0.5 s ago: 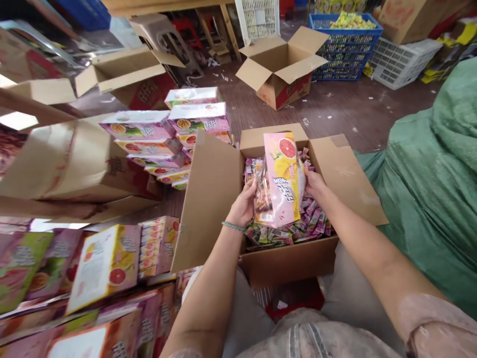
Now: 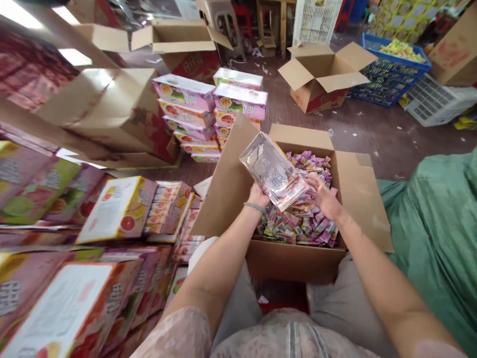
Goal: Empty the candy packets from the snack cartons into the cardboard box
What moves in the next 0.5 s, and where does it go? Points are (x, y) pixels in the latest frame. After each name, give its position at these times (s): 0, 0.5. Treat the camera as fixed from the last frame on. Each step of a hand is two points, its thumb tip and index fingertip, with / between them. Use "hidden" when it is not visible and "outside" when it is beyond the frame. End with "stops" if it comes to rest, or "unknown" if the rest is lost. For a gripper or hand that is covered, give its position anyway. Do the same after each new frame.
pink and yellow grapefruit snack carton: (273, 171) (303, 179)
right hand: (314, 184)/(305, 174) (337, 182)/(345, 148)

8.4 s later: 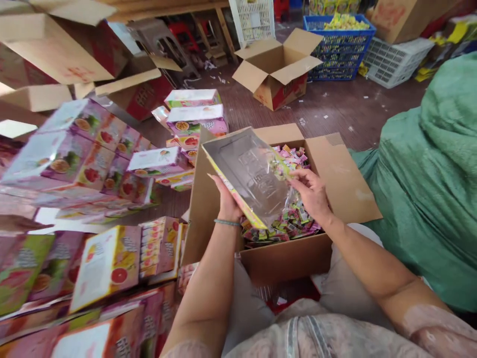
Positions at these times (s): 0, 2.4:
right hand: (286, 178)/(288, 177) (284, 228)/(284, 219)

